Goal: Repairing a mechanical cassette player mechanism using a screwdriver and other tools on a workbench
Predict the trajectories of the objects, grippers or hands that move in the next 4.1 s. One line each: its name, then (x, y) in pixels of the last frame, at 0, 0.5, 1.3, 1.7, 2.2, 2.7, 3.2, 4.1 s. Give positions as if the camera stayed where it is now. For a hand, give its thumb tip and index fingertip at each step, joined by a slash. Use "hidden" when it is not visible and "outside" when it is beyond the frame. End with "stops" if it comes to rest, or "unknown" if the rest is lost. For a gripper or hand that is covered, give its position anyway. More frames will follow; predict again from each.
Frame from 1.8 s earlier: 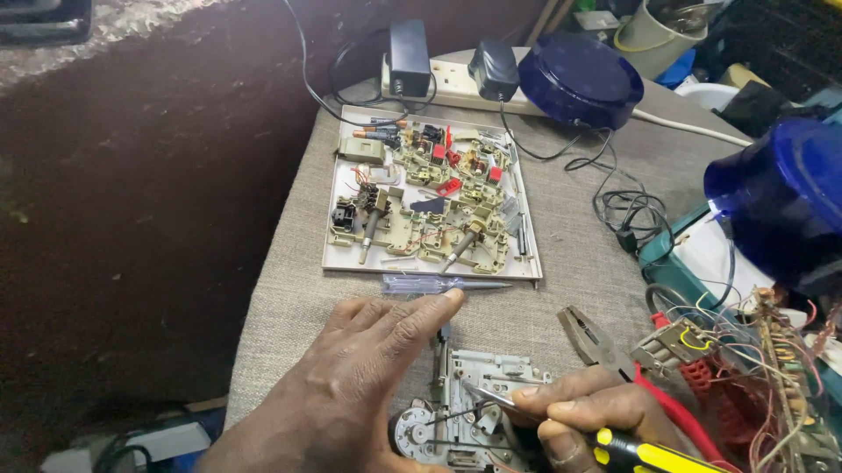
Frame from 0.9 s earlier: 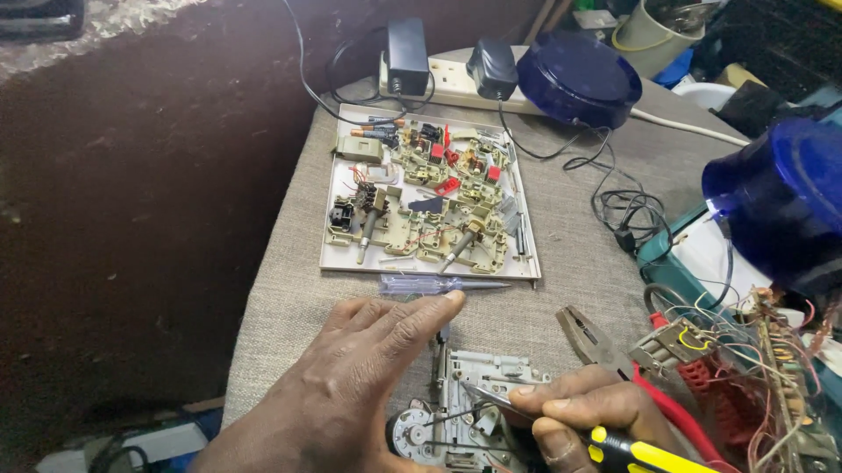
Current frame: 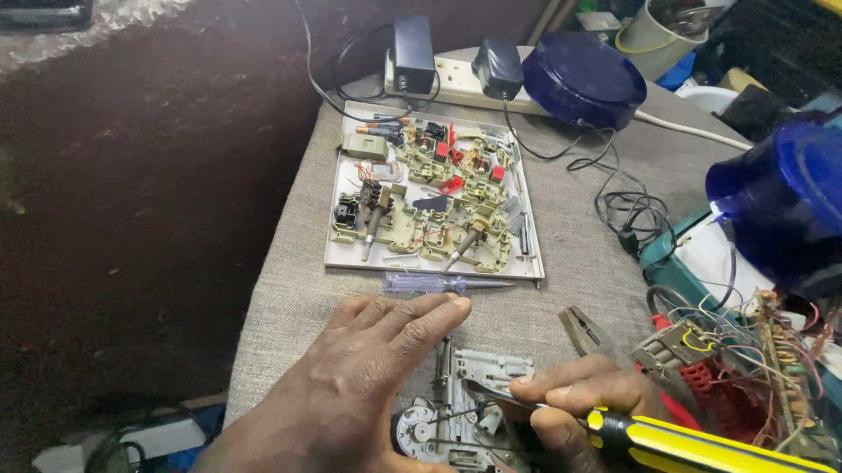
yellow and black screwdriver: (610, 431) (608, 427) (603, 416) (607, 408) (669, 380) (609, 359) (599, 360) (597, 358)
metal cassette player mechanism: (468, 418) (469, 419) (469, 419) (470, 421) (481, 415) stops
right hand: (545, 420)/(560, 396) (545, 415)/(562, 396) (537, 395)/(550, 389) (542, 389)/(547, 383) (628, 385)/(619, 361) (624, 363)/(612, 322) (613, 361)/(605, 337) (610, 359)/(602, 338)

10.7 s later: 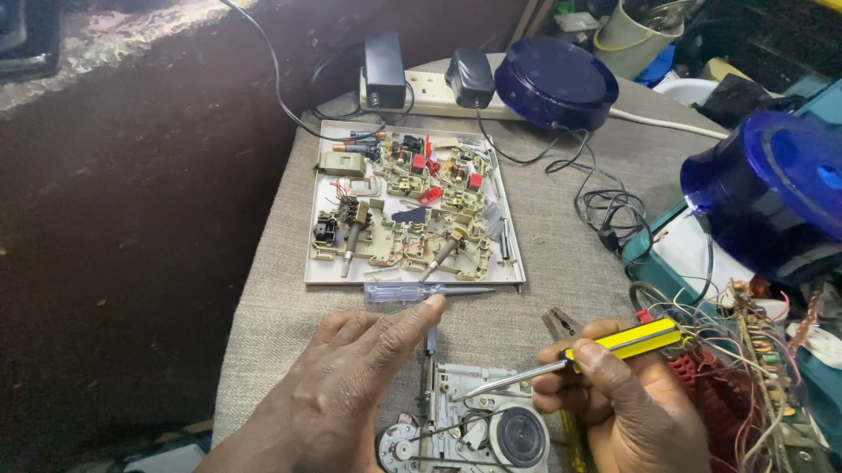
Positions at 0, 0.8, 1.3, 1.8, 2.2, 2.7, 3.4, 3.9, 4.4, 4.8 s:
yellow and black screwdriver: (576, 360) (574, 358) (577, 358) (573, 357) (589, 359) (607, 378) (604, 385) (617, 395) (633, 423) (630, 432)
left hand: outside/(436, 296) outside/(435, 290) outside/(438, 303) outside/(438, 292) outside/(444, 305) outside/(449, 315) outside/(453, 313) stops
right hand: (589, 349)/(581, 340) (584, 349)/(577, 343) (589, 346)/(583, 338) (580, 344)/(579, 336) (603, 354)/(594, 329) (612, 358)/(609, 344) (602, 368)/(599, 352) (620, 389)/(624, 364) (625, 412)/(651, 384) (617, 442)/(640, 389)

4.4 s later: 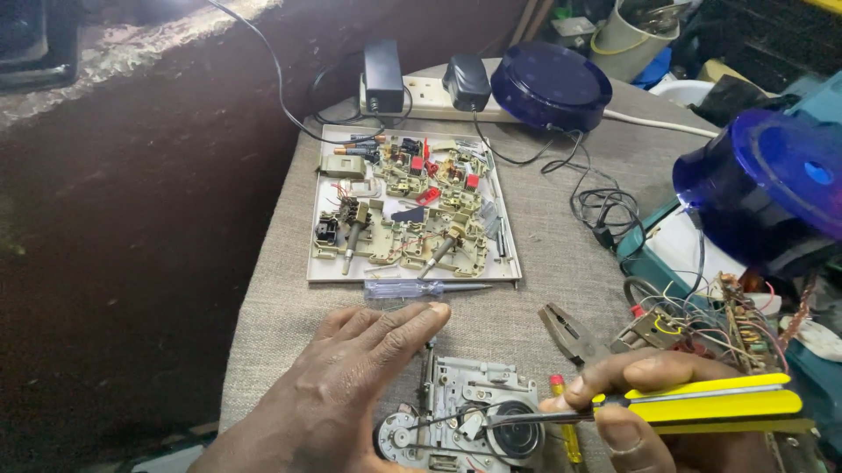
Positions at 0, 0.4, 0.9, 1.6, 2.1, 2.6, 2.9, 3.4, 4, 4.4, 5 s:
yellow and black screwdriver: (621, 411) (618, 420) (620, 424) (606, 448) (599, 450) (470, 463) (460, 460) (469, 458) stops
right hand: (613, 401)/(638, 374) (605, 430)/(627, 378) (586, 439)/(580, 384) (595, 458)/(574, 411) (636, 467)/(568, 424) (461, 402)/(480, 372) outside (506, 464)/outside outside/(538, 469) outside/(539, 461) outside/(540, 459)

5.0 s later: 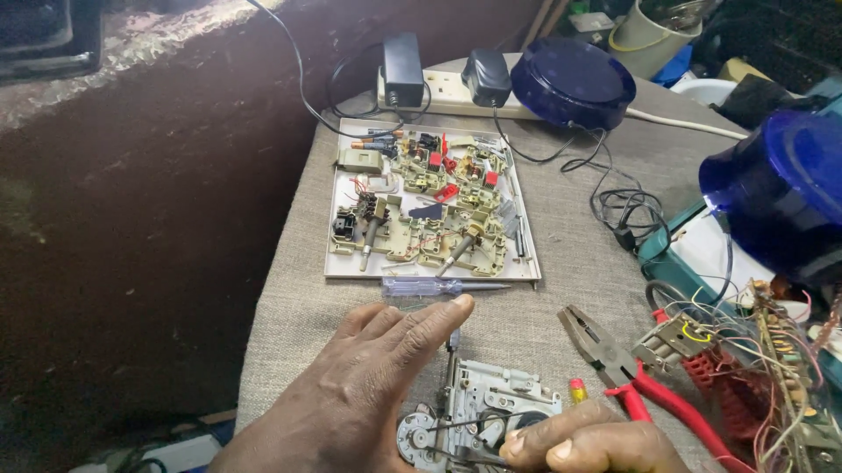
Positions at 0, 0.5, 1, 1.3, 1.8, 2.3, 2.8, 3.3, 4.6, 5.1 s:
yellow and black screwdriver: (492, 460) (613, 471) (614, 472) (617, 468) (621, 469) (614, 468) outside outside outside outside
left hand: outside/(466, 297) outside/(472, 297) outside/(475, 310) outside/(474, 304) outside/(473, 302) outside/(478, 309) outside/(476, 311) outside/(477, 312) outside/(476, 307) outside/(476, 317)
right hand: outside/(564, 464) outside/(565, 465) outside/(564, 464) outside/(566, 460) outside/(565, 457) outside/(561, 442) outside/(565, 467) outside/(556, 466) outside outside

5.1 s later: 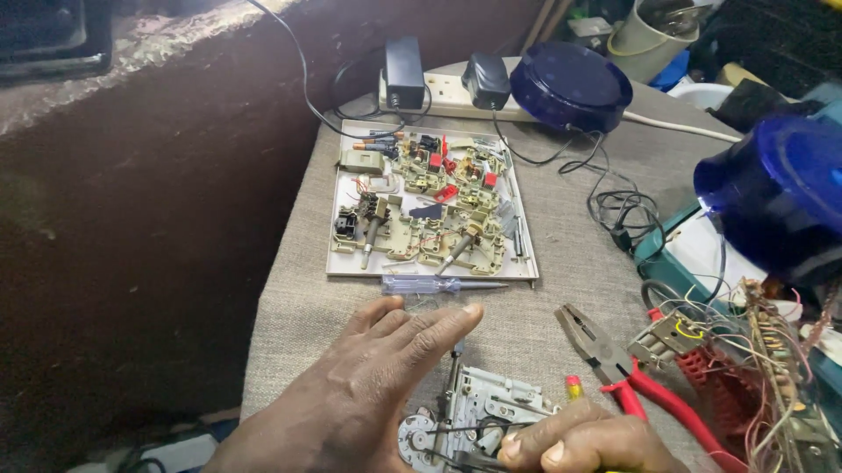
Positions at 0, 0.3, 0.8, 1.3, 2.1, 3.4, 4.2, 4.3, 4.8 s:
yellow and black screwdriver: (487, 464) (618, 470) (672, 441) (687, 436) (680, 440) (654, 461) outside outside outside
right hand: outside/(562, 465) outside/(564, 457) (656, 430)/(627, 401) (664, 419)/(639, 396) (666, 426)/(634, 395) (622, 450)/(609, 424) outside/(597, 442) outside/(590, 445) outside/(581, 446)

